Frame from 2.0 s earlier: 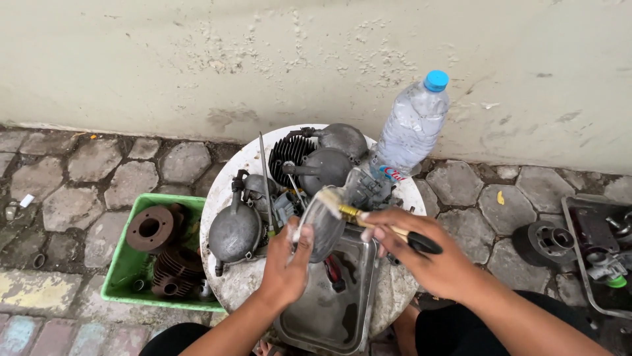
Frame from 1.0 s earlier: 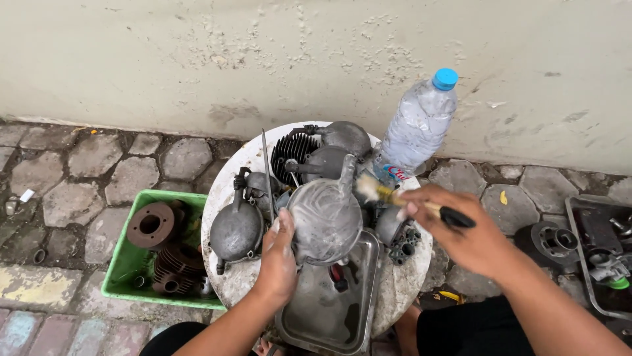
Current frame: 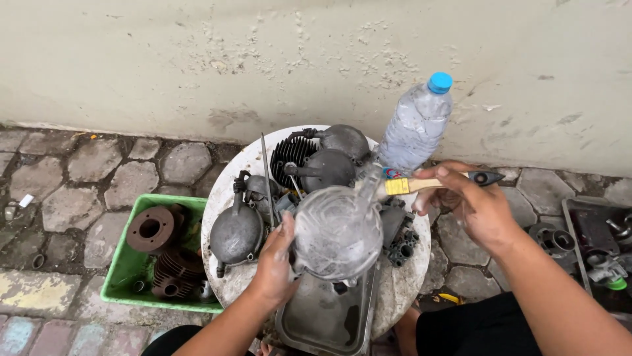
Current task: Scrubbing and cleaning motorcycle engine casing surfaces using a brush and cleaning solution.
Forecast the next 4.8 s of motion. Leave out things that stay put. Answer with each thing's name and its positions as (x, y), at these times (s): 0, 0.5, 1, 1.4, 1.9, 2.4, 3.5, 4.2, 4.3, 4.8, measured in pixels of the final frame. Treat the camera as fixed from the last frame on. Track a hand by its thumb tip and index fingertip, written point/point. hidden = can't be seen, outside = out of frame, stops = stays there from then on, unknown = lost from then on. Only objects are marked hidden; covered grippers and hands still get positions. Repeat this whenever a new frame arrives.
round grey metal engine cover: (337, 232) (322, 227) (331, 224) (336, 224) (328, 232) (337, 227) (325, 226) (320, 222) stops
paintbrush with black-tipped wooden handle: (433, 183) (428, 197) (409, 206) (400, 214) (431, 179) (427, 176) (408, 216) (398, 205) (374, 246) (386, 231)
left hand: (286, 214)/(327, 213) (295, 227)/(315, 244) (327, 242)/(318, 236) (331, 248)/(320, 235) (307, 222)/(320, 247) (283, 208)/(306, 211) (286, 211)/(286, 214) (283, 213)/(289, 210) (290, 213)/(309, 213) (286, 218)/(304, 216)
right hand: (440, 172)/(415, 178) (434, 194)/(414, 196) (411, 217)/(394, 203) (397, 229)/(382, 212) (434, 177)/(418, 173) (450, 166)/(419, 168) (413, 212)/(395, 220) (395, 219)/(393, 209) (377, 256)/(373, 265) (378, 240)/(373, 233)

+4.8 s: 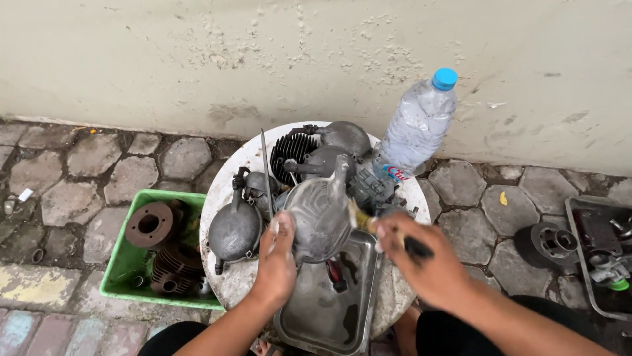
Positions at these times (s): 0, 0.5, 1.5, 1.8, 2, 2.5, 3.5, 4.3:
round grey metal engine cover: (317, 219) (314, 214) (326, 225) (329, 227) (328, 225) (340, 223) (332, 230) (319, 221)
paintbrush with black-tipped wooden handle: (388, 232) (393, 220) (403, 215) (410, 208) (407, 202) (423, 196) (399, 215) (370, 246)
left hand: (285, 217)/(304, 216) (279, 209)/(289, 201) (297, 218)/(291, 214) (306, 220)/(315, 245) (311, 226)/(297, 215) (334, 250)/(324, 241) (306, 230)/(329, 232) (273, 212)/(311, 212)
right hand: (380, 242)/(374, 234) (388, 226)/(376, 228) (411, 213)/(388, 213) (406, 213)/(392, 209) (407, 205)/(392, 202) (423, 189)/(408, 190) (397, 219)/(385, 216) (376, 246)/(364, 252)

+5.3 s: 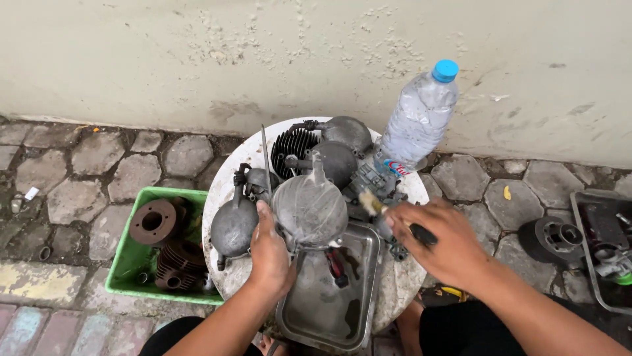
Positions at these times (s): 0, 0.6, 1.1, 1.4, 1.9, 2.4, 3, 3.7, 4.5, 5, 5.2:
round grey metal engine cover: (309, 210) (313, 211) (328, 219) (320, 216) (314, 212) (314, 211) (318, 210) (308, 199) (329, 215) (336, 224) (332, 220)
paintbrush with black-tipped wooden handle: (397, 220) (377, 261) (361, 267) (380, 252) (381, 259) (388, 236) (401, 195) (403, 226) (447, 186) (413, 218) (408, 204)
left hand: (258, 203)/(287, 199) (266, 204)/(281, 201) (292, 207)/(326, 208) (293, 211)/(289, 212) (287, 207)/(287, 208) (280, 204)/(288, 201) (271, 201)/(298, 196) (256, 196)/(279, 190) (330, 234)/(321, 237) (344, 248)/(321, 238) (341, 241)/(315, 235)
right hand: (395, 231)/(383, 220) (377, 267)/(360, 261) (360, 283)/(344, 272) (380, 252)/(363, 254) (380, 264)/(360, 258) (387, 248)/(371, 235) (401, 197)/(386, 195) (397, 228)/(378, 228) (452, 188)/(436, 185) (409, 226)/(393, 216) (407, 217)/(391, 202)

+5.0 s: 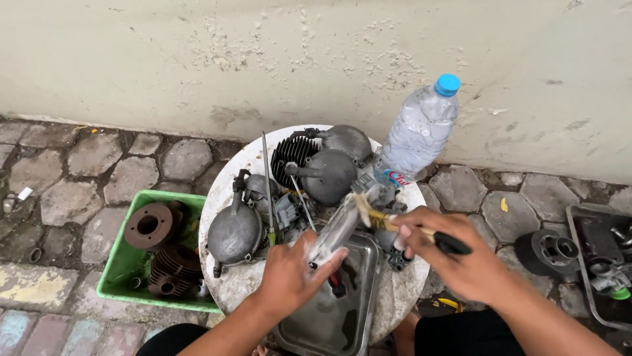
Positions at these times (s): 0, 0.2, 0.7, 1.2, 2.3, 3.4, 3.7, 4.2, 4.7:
round grey metal engine cover: (335, 232) (331, 228) (332, 226) (323, 227) (329, 226) (317, 220) (300, 229) (291, 233) (316, 212)
paintbrush with black-tipped wooden handle: (412, 228) (408, 214) (380, 264) (382, 244) (434, 192) (395, 193) (363, 174) (357, 221) (346, 257)
left hand: (342, 257)/(320, 246) (339, 249)/(313, 242) (329, 254)/(319, 242) (329, 248)/(314, 239) (336, 257)/(325, 240) (228, 228)/(253, 193) (256, 218)/(258, 219) (253, 231)/(238, 228) (288, 207)/(263, 203)
right hand: (408, 236)/(392, 226) (406, 227)/(390, 211) (377, 280)/(364, 266) (382, 258)/(368, 237) (429, 204)/(415, 184) (377, 190)/(379, 193) (362, 173)/(356, 172) (358, 230)/(340, 219) (335, 274)/(337, 251)

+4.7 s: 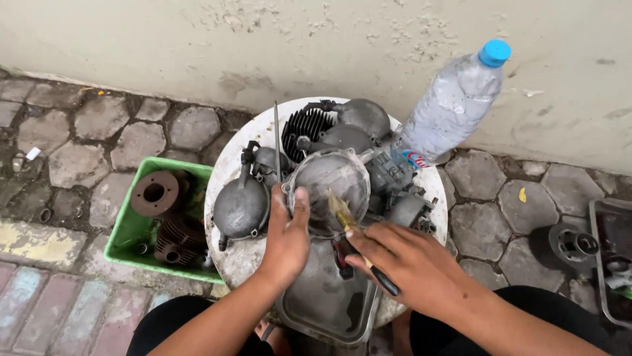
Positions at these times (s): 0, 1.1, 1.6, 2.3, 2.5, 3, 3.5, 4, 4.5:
round grey metal engine cover: (330, 194) (335, 206) (337, 211) (346, 218) (345, 219) (350, 223) (342, 216) (337, 218) (336, 217)
paintbrush with black-tipped wooden handle: (361, 245) (384, 224) (388, 221) (372, 255) (377, 249) (376, 246) (388, 244) (376, 256) (378, 244)
left hand: (301, 187)/(272, 181) (307, 200)/(298, 181) (315, 206)/(309, 183) (306, 203)/(311, 187) (310, 204)/(316, 189) (314, 204)/(317, 190) (303, 200)/(303, 186) (310, 205)/(309, 189) (305, 204)/(306, 190)
right hand: (348, 263)/(352, 238) (380, 237)/(368, 223) (379, 226)/(376, 218) (373, 265)/(355, 255) (370, 259)/(351, 244) (368, 255)/(350, 241) (388, 249)/(377, 246) (365, 261)/(365, 258) (372, 254)/(362, 244)

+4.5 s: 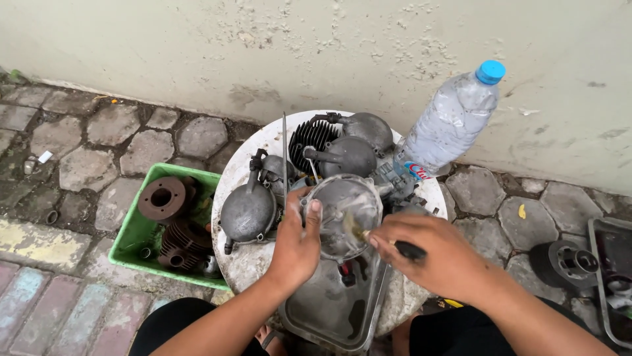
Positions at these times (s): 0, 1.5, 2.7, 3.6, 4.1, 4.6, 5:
paintbrush with black-tipped wooden handle: (383, 240) (385, 226) (374, 252) (369, 261) (398, 216) (388, 228) (387, 228)
left hand: (315, 201)/(315, 190) (315, 204)/(315, 189) (313, 203)/(316, 192) (312, 199)/(319, 197) (326, 201)/(337, 185) (317, 203)/(319, 186) (319, 197)/(321, 179)
right hand: (377, 249)/(368, 240) (380, 232)/(379, 221) (364, 262)/(352, 258) (361, 267)/(342, 265) (390, 222)/(379, 211) (384, 232)/(370, 225) (383, 233)/(370, 234)

